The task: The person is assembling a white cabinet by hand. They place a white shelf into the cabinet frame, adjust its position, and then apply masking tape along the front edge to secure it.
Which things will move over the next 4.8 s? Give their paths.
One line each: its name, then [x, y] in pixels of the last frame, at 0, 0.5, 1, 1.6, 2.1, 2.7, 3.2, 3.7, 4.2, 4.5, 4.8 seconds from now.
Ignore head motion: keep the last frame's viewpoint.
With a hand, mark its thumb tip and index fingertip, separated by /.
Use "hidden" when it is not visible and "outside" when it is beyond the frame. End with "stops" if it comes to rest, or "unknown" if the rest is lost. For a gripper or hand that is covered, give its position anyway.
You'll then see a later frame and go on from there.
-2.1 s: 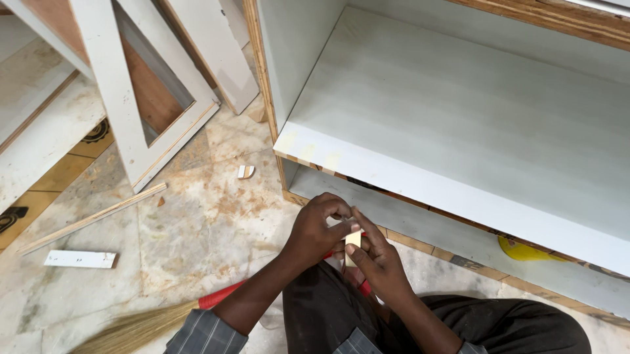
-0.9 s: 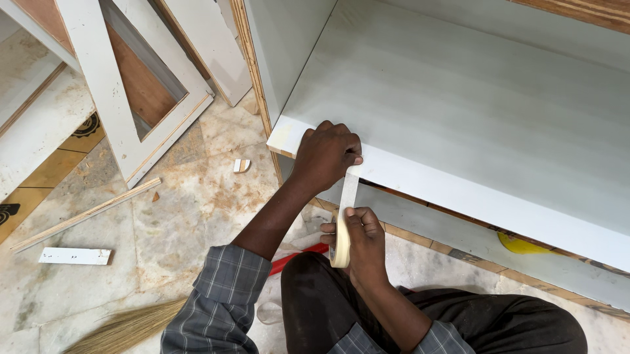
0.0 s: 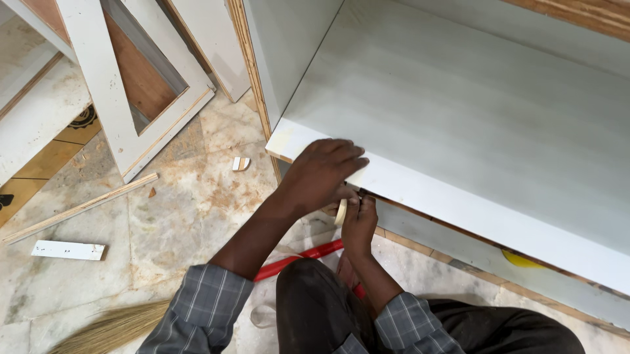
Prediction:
masking tape roll: [341, 211] [346, 210] [351, 208] [367, 266] [359, 256] [359, 240] [361, 219] [366, 217] [370, 216] [397, 266] [408, 280]
left hand: [355, 196]/[364, 161] [355, 175]/[358, 166] [358, 167]/[357, 165] [375, 251]/[368, 242] [383, 182]/[378, 180] [390, 182]/[380, 143] [380, 206]/[389, 176] [375, 188]/[384, 175] [385, 182]/[386, 178] [383, 210]/[381, 191] [403, 210]/[398, 211]
right hand: [353, 195]/[348, 195] [369, 195]/[368, 187] [373, 186]/[368, 183] [361, 274]/[377, 231] [372, 234]/[367, 222] [371, 222]/[365, 212] [376, 207]/[365, 209] [381, 203]/[379, 199] [397, 197]/[390, 193] [418, 254]/[406, 248] [429, 271]/[423, 271]

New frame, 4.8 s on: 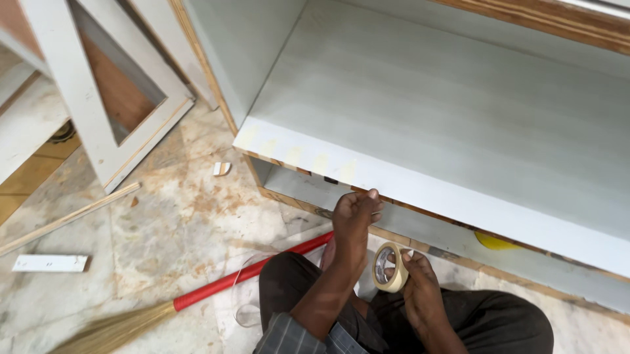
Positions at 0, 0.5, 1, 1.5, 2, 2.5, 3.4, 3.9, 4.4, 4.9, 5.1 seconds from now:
masking tape roll: [390, 267] [390, 276] [389, 276] [392, 268] [413, 173] [342, 150] [346, 152] [436, 198] [441, 273] [464, 271] [464, 250]
left hand: [373, 197]/[371, 199] [371, 188]/[368, 195] [373, 189]/[367, 196] [344, 202]/[333, 193] [273, 165]/[273, 158] [275, 162]/[275, 156] [280, 166]/[276, 164] [312, 175]/[307, 162] [356, 197]/[355, 185] [381, 217]/[374, 214] [375, 194]/[375, 202]
right hand: [409, 257]/[403, 257] [404, 264]/[401, 263] [402, 264]/[398, 262] [381, 274]/[387, 261] [380, 200]/[375, 190] [315, 176]/[318, 167] [317, 174]/[319, 169] [433, 218]/[454, 209] [466, 283]/[460, 269] [486, 260]/[476, 255] [492, 238]/[484, 234]

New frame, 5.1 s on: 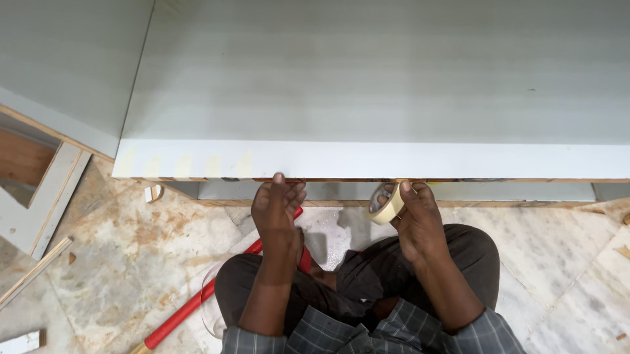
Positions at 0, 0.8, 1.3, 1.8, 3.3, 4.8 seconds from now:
masking tape roll: [387, 203] [385, 197] [375, 209] [290, 248] [261, 218] hidden
left hand: [279, 177]/[285, 184] [283, 170]/[285, 179] [278, 177]/[281, 185] [283, 232]/[282, 227] [272, 159]/[258, 121] [265, 171]/[269, 148]
right hand: [405, 184]/[404, 180] [397, 175]/[409, 168] [379, 205]/[382, 192] [290, 251]/[295, 214] [264, 191]/[272, 193] [291, 182]/[287, 178]

